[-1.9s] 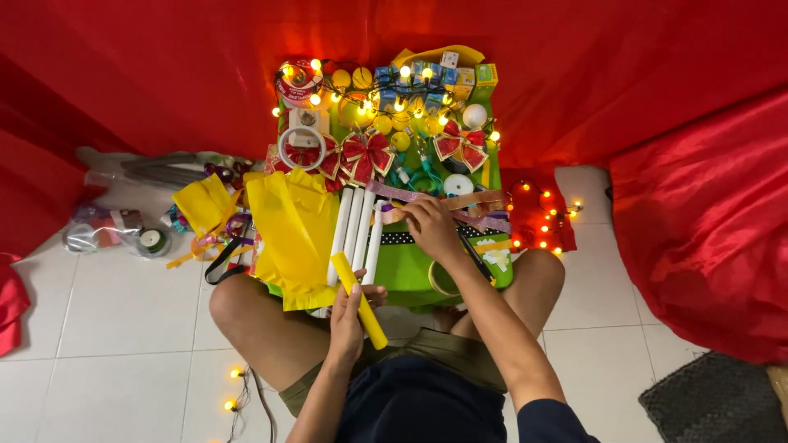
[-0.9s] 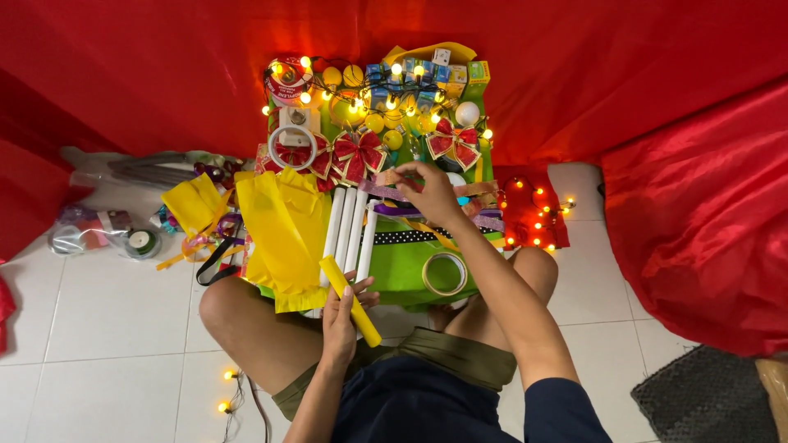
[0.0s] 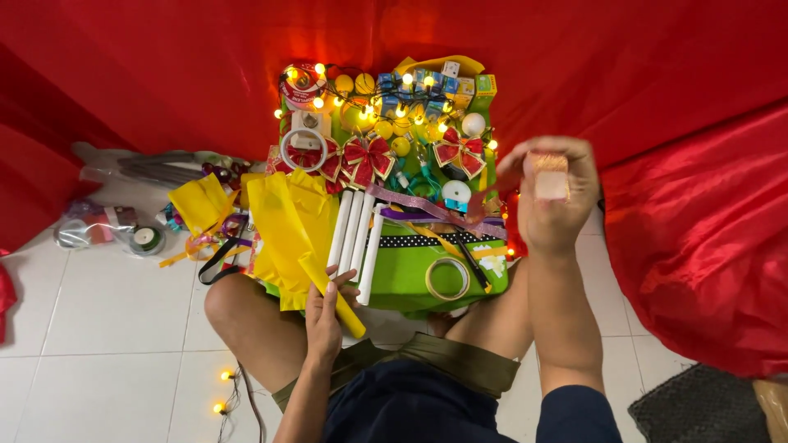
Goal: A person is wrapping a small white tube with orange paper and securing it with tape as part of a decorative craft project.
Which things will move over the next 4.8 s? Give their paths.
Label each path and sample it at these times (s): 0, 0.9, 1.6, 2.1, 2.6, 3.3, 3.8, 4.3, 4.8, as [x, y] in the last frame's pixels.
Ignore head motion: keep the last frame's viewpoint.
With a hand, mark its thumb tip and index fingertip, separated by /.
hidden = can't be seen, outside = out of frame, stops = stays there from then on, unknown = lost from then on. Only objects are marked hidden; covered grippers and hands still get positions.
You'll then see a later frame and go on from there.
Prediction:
yellow paper-wrapped tube: [332, 295] [371, 302] [380, 307] [376, 307] [383, 312] [385, 305] [384, 300] stops
orange glitter ribbon: [523, 178] [421, 272] [423, 286] [419, 289] [402, 287] [401, 287] [398, 285] stops
left hand: [328, 283]/[334, 267] [376, 291]/[382, 271] [383, 287]/[397, 268] [375, 280]/[396, 272] [386, 292]/[396, 270] [389, 293]/[397, 270] [382, 293]/[395, 270] [383, 287]/[395, 270] [382, 286]/[395, 270]
right hand: [530, 165]/[542, 142] [432, 270]/[429, 267] [434, 281]/[432, 279] [427, 286]/[428, 286] [407, 281]/[411, 282] stops

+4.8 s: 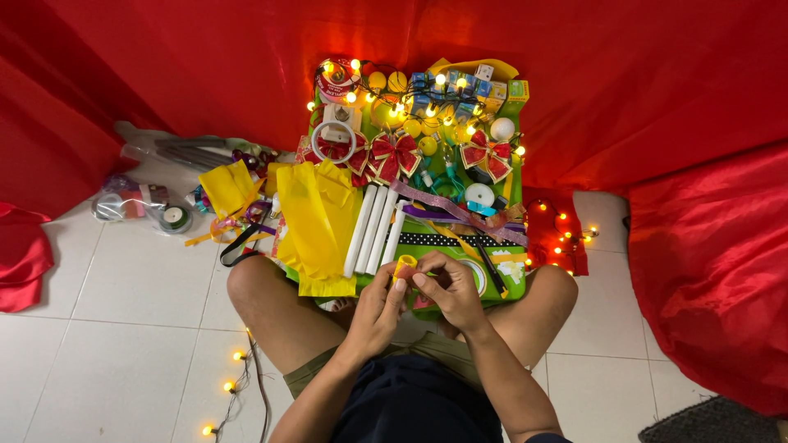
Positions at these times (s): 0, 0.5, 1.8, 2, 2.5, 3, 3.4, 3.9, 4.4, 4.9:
orange glitter ribbon: [411, 278] [411, 277] [415, 293] [416, 293] [419, 289] [421, 286] [430, 281] stops
left hand: [397, 280]/[411, 266] [396, 278]/[412, 267] [414, 284]/[427, 273] [413, 282]/[426, 280] [409, 280]/[423, 276] [411, 297]/[416, 272] [413, 308]/[414, 282] [411, 305]/[410, 279] [410, 307]/[412, 283] [408, 307]/[415, 285]
right hand: [418, 275]/[422, 278] [417, 275]/[422, 276] [405, 278]/[400, 260] [405, 272]/[401, 266] [403, 273]/[398, 262] [410, 268]/[404, 261] [421, 256]/[416, 251] [416, 262]/[413, 248] [417, 265]/[413, 247] [418, 267]/[412, 255]

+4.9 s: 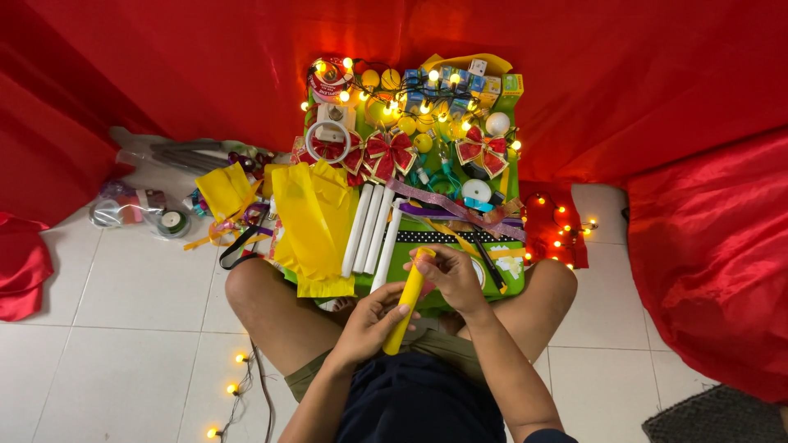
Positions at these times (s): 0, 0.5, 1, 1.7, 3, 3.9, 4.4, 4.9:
orange glitter ribbon: [427, 282] [428, 273] [427, 273] [415, 262] [417, 263] [413, 280] [420, 265] [415, 271]
left hand: [407, 307]/[413, 284] [407, 312]/[414, 287] [413, 313]/[412, 286] [403, 304]/[401, 279] [403, 307]/[407, 280] [399, 317]/[423, 308] [418, 308]/[418, 284] [405, 312]/[417, 297]
right hand: [415, 266]/[409, 254] [423, 263]/[414, 257] [424, 259]/[416, 253] [423, 271]/[426, 273] [425, 267]/[426, 270] [422, 285]/[432, 283] [419, 266]/[427, 272] [419, 273]/[426, 281]

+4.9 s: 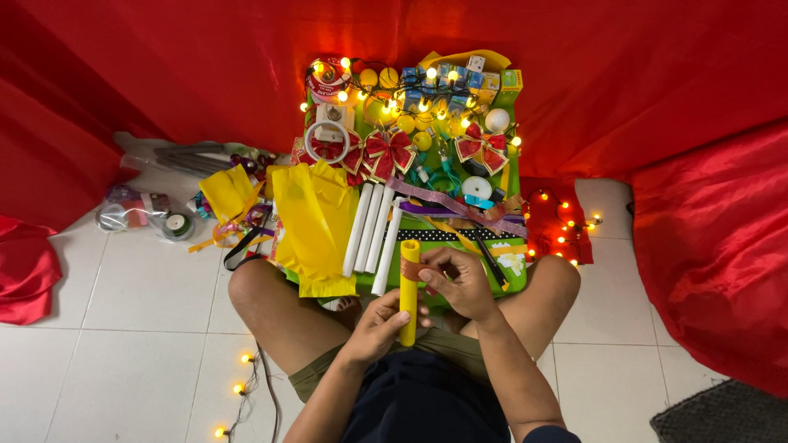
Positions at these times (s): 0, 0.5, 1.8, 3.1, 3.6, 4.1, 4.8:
yellow paper-wrapped tube: [409, 293] [408, 304] [416, 292] [416, 307] [412, 300] [408, 306] [401, 315]
orange glitter ribbon: [415, 271] [413, 278] [424, 270] [412, 275] [401, 278] [397, 284] [400, 299]
left hand: [406, 312]/[418, 297] [402, 321]/[424, 313] [408, 312]/[419, 292] [411, 324]/[435, 315] [400, 286]/[402, 267] [393, 281]/[400, 275] [378, 288]/[388, 280]
right hand: [418, 273]/[425, 281] [423, 286]/[433, 284] [424, 278]/[435, 278] [421, 286]/[430, 286] [411, 291]/[419, 290] [407, 296]/[414, 292] [420, 294]/[420, 290]

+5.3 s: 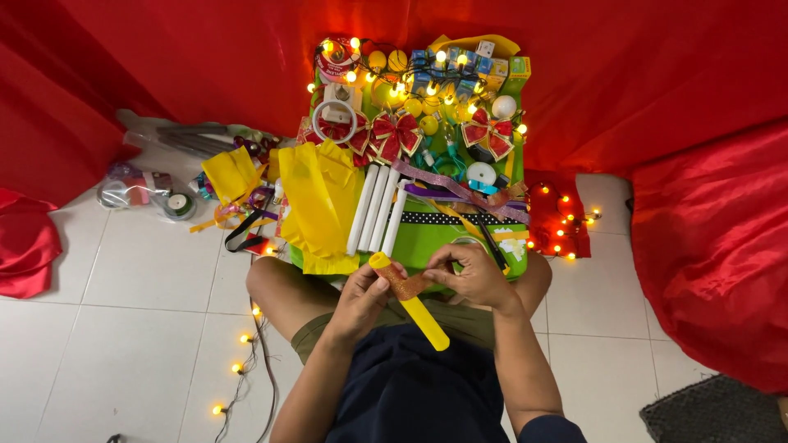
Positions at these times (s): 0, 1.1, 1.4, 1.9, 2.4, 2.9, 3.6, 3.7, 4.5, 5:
yellow paper-wrapped tube: [409, 300] [403, 278] [401, 277] [386, 263] [388, 265] [386, 263] [388, 262] stops
orange glitter ribbon: [405, 284] [390, 259] [386, 255] [381, 247] [377, 251] [377, 250] [373, 251] stops
left hand: [383, 279]/[398, 269] [374, 251]/[377, 242] [393, 261]/[379, 243] [377, 253]/[353, 231] [383, 260]/[355, 233] [382, 259]/[356, 232] [390, 263]/[358, 232] [390, 264]/[358, 233] [391, 265]/[362, 232] [393, 269]/[365, 233]
right hand: [425, 274]/[426, 269] [405, 260]/[405, 256] [406, 261]/[402, 253] [435, 265]/[414, 270] [422, 276]/[402, 278] [420, 281]/[400, 270] [417, 286]/[407, 262] [417, 285]/[408, 263] [415, 285]/[409, 262] [417, 285]/[408, 274]

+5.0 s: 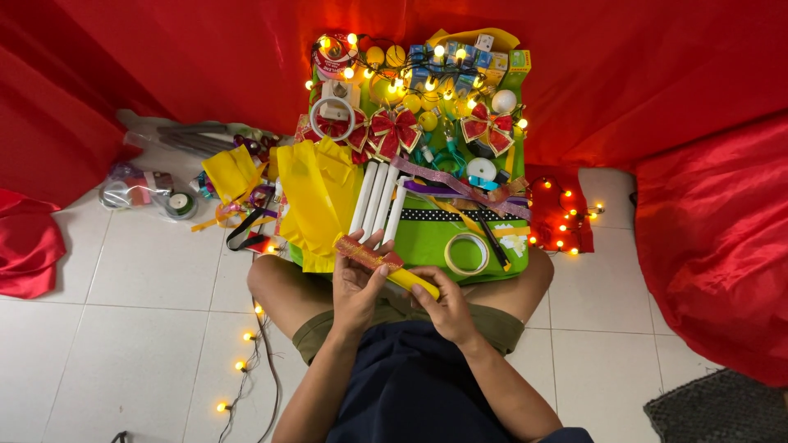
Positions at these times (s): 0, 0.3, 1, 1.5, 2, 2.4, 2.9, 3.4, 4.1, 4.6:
orange glitter ribbon: [371, 256] [372, 259] [373, 260] [373, 260] [371, 267] [379, 272] [379, 270] [376, 255] [391, 260] [393, 259]
left hand: [390, 269]/[362, 232] [391, 268]/[362, 230] [390, 269]/[368, 232] [394, 272]/[369, 235] [392, 280]/[371, 245] [396, 282]/[380, 257] [398, 280]/[382, 259] [387, 262]/[373, 242] stops
right hand: [415, 285]/[406, 273] [415, 287]/[410, 273] [413, 286]/[413, 273] [412, 289]/[412, 273] [410, 295]/[430, 252] [399, 287]/[403, 267] [403, 280]/[403, 272] [394, 287]/[392, 285] [408, 290]/[405, 301] [427, 279]/[414, 284]

